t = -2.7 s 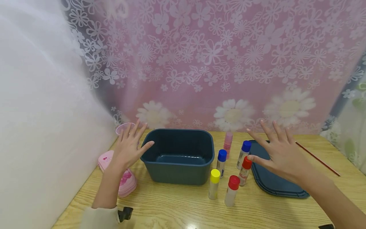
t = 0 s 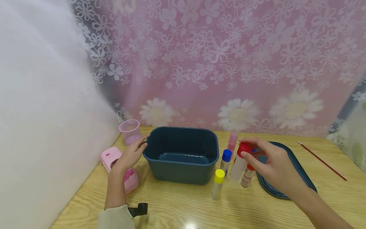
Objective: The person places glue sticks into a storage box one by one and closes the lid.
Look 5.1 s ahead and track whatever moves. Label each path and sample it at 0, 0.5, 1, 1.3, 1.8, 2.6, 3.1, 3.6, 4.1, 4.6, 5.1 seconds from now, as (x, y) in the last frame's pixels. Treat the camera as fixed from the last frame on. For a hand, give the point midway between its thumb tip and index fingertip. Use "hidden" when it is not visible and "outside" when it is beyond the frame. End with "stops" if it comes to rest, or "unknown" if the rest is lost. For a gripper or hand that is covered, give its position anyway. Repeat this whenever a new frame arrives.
glue stick with dark red cap: (241, 162) (220, 139) (195, 132) (184, 134) (172, 139) (164, 145) stops
right hand: (244, 148) (224, 124) (196, 117) (184, 120) (172, 125) (165, 133) (165, 136) (164, 136) (172, 123) (204, 125) (230, 157)

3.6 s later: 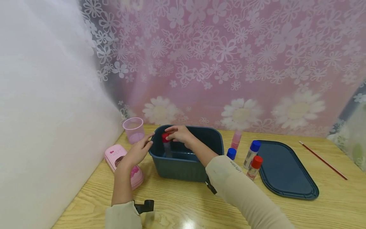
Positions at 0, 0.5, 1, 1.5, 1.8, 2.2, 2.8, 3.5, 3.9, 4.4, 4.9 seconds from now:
glue stick with yellow cap: (223, 182) (223, 182) (223, 182) (223, 182) (223, 182) (223, 182) (223, 184) (220, 168) (212, 154) (199, 136) (191, 133)
right hand: (169, 134) (178, 121) (211, 124) (235, 156) (231, 170) (228, 171) (226, 172) (225, 154) (219, 137) (205, 119) (195, 119)

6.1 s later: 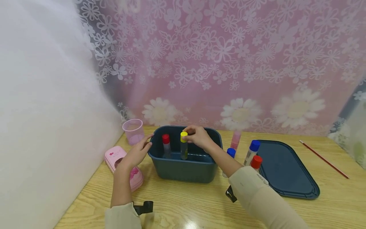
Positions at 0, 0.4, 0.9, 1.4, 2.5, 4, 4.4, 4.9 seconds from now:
glue stick with blue cap: (229, 158) (229, 158) (229, 158) (229, 158) (229, 158) (236, 149) (235, 136) (220, 125)
right hand: (186, 135) (186, 137) (185, 136) (186, 133) (235, 144) (240, 133) (240, 119) (226, 108)

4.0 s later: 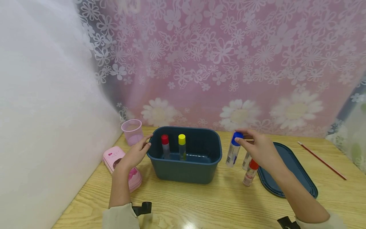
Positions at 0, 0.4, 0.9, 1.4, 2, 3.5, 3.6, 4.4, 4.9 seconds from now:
glue stick with blue cap: (234, 149) (234, 137) (219, 126) (205, 129) (200, 142) (201, 147) stops
right hand: (239, 134) (239, 120) (225, 109) (209, 114) (203, 129) (204, 137) (207, 136) (255, 149) (258, 159)

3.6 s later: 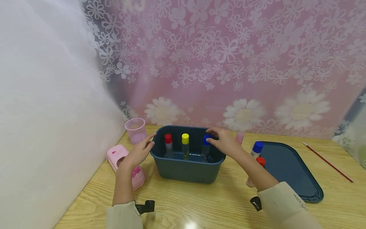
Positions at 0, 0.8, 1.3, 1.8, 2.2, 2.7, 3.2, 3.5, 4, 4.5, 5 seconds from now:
red-capped glue stick with pink label: (257, 168) (257, 168) (257, 173) (256, 173) (254, 159) (242, 141) (212, 135) (198, 133) (184, 133) (174, 141) (168, 148)
right hand: (210, 136) (260, 150) (262, 160) (260, 158) (260, 144) (248, 125) (217, 117) (202, 115) (187, 118) (175, 129) (169, 140)

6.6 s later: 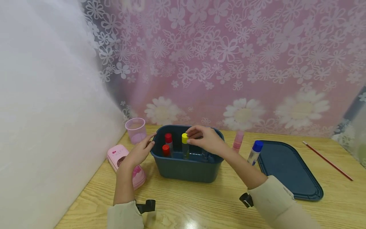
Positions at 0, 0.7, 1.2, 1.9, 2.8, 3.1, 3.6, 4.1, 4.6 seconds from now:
glue stick with blue cap: (254, 154) (254, 154) (257, 155) (256, 152) (240, 133) (222, 133) (198, 136) (186, 144) (183, 150)
right hand: (191, 137) (254, 133) (261, 142) (262, 138) (248, 116) (230, 114) (205, 121) (190, 131) (186, 141)

